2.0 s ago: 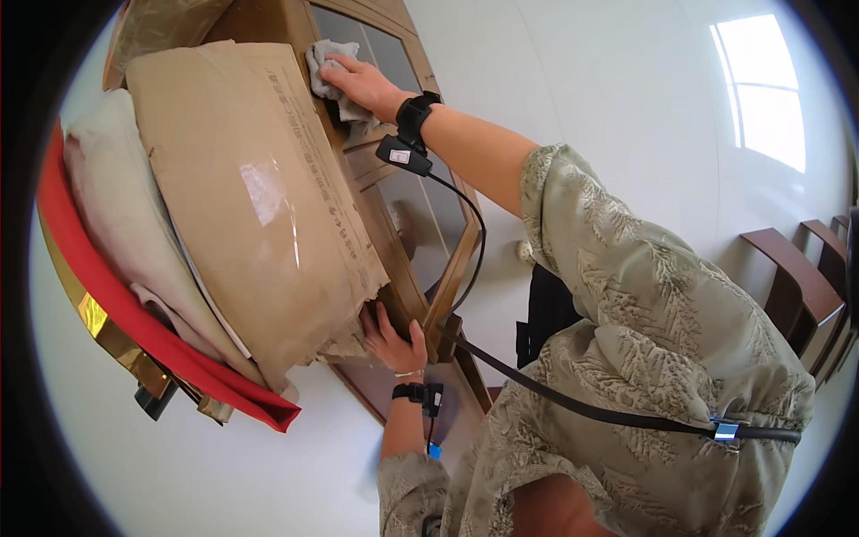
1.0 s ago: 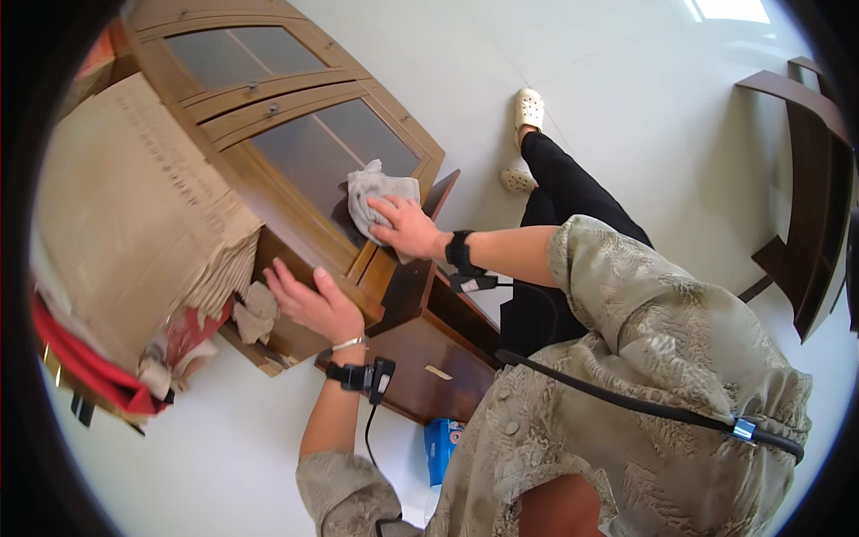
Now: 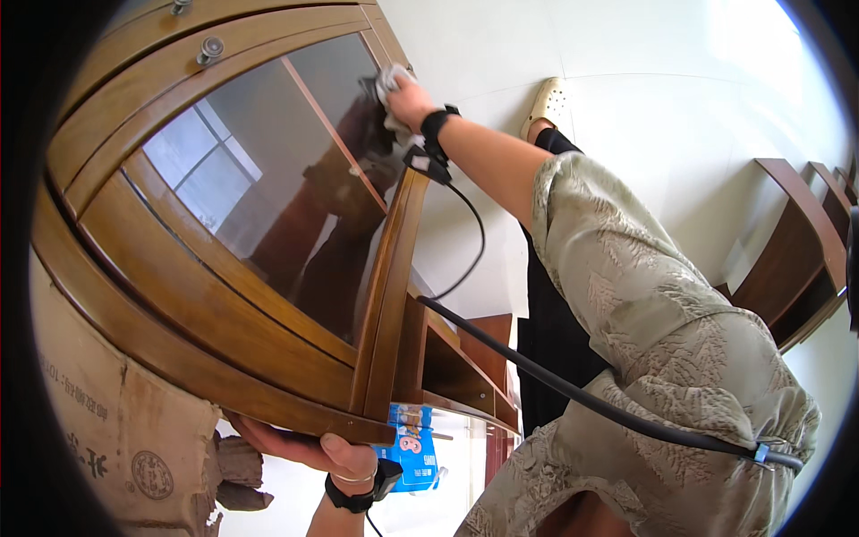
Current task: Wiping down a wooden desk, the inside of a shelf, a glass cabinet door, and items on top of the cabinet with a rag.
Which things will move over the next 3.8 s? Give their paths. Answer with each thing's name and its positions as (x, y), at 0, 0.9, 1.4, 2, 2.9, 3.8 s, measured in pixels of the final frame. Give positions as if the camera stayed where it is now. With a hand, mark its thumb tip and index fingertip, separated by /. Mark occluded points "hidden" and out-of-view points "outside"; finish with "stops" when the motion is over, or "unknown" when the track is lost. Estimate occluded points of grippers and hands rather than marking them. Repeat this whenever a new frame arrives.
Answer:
gray rag: (393, 98) (328, 118) (406, 153) (273, 45) (358, 24) (379, 74)
left hand: (321, 436)/(239, 408) (327, 416)/(227, 386) (342, 414)/(233, 395) (339, 408)/(237, 402) (346, 431)/(235, 424) (360, 399)/(247, 393)
right hand: (391, 93)/(387, 79) (358, 183)/(326, 147) (406, 192)/(401, 150) (263, 115)/(252, 67) (335, 33)/(358, 11) (372, 77)/(379, 63)

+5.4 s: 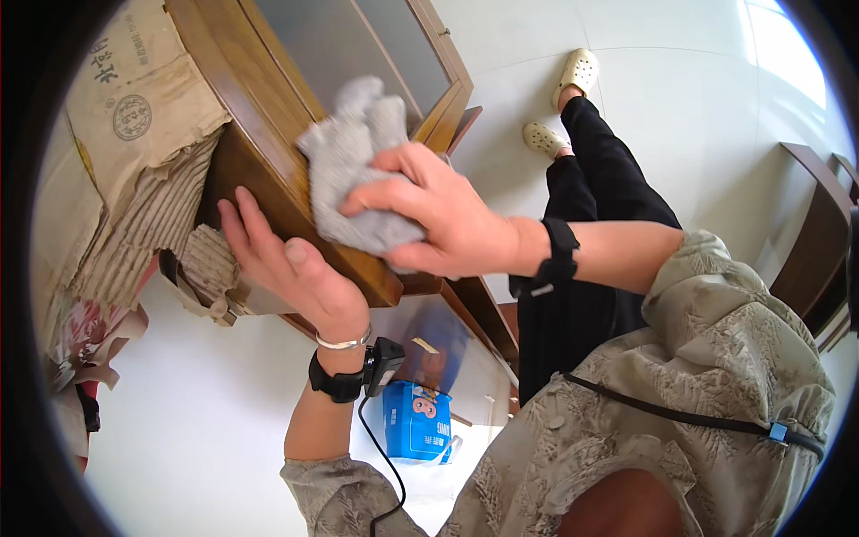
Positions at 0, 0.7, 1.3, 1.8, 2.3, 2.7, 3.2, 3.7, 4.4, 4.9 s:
gray rag: (356, 172) (394, 203) (386, 191) (393, 187) (297, 272) (318, 229) (232, 217) (256, 242) (402, 145) (763, 145)
left hand: (289, 242)/(241, 186) (304, 203)/(249, 169) (298, 200)/(256, 166) (295, 194)/(258, 156) (294, 234)/(276, 206) (370, 299)/(351, 306) stops
right hand: (395, 242)/(353, 202) (341, 188)/(363, 145) (336, 191)/(359, 135) (363, 193)/(366, 132) (390, 295)/(292, 293) (359, 260)/(296, 252) (260, 243)/(218, 230) (292, 253)/(255, 255) (491, 155)/(441, 146) (762, 149)/(763, 132)

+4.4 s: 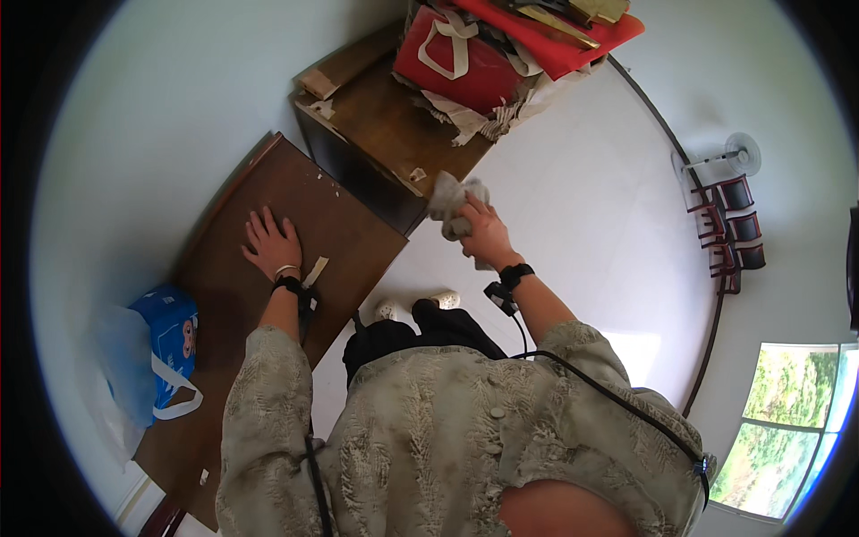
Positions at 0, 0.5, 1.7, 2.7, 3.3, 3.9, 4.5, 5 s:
gray rag: (454, 205) (545, 378) hidden (512, 376) (507, 377) (503, 376) (524, 363) (550, 287)
right hand: (466, 241)/(460, 220) (544, 377)/(547, 374) (527, 364)/(528, 358) (511, 382)/(512, 369) (508, 383)/(510, 369) (502, 380)/(505, 368) (526, 365)/(529, 358) (552, 280)/(551, 277)

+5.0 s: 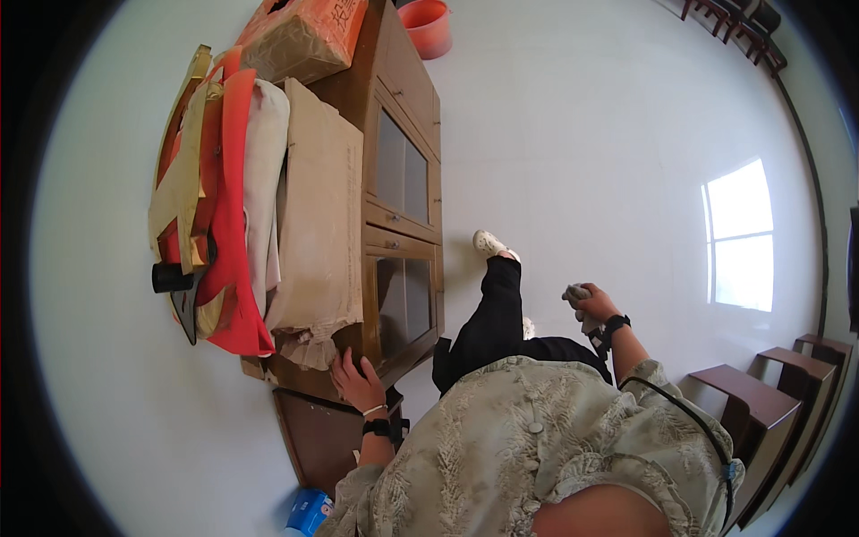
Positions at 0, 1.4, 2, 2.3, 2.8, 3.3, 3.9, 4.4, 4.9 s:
gray rag: (580, 303) (294, 142) (312, 134) (337, 121) (369, 83) (378, 19) (373, 16) (376, 14) (373, 29)
orange ballot box: (306, 34) (306, 34) (306, 34) (306, 34) (306, 34) (306, 34) (306, 16) (306, 15) (294, 42)
left hand: (363, 356)/(349, 347) (405, 385)/(405, 396) (388, 372)/(384, 382) (387, 373)/(385, 387) (372, 367)/(367, 383) (419, 182)/(411, 185) (328, 84)/(302, 99) (331, 77)/(307, 100) (327, 112)/(309, 135)
right hand: (575, 299)/(578, 286) (306, 162)/(286, 160) (325, 156)/(307, 157) (357, 143)/(333, 138) (389, 92)/(366, 85) (388, 26)/(375, 20) (373, 10)/(355, 7) (377, 7)/(356, 6) (374, 22)/(351, 27)

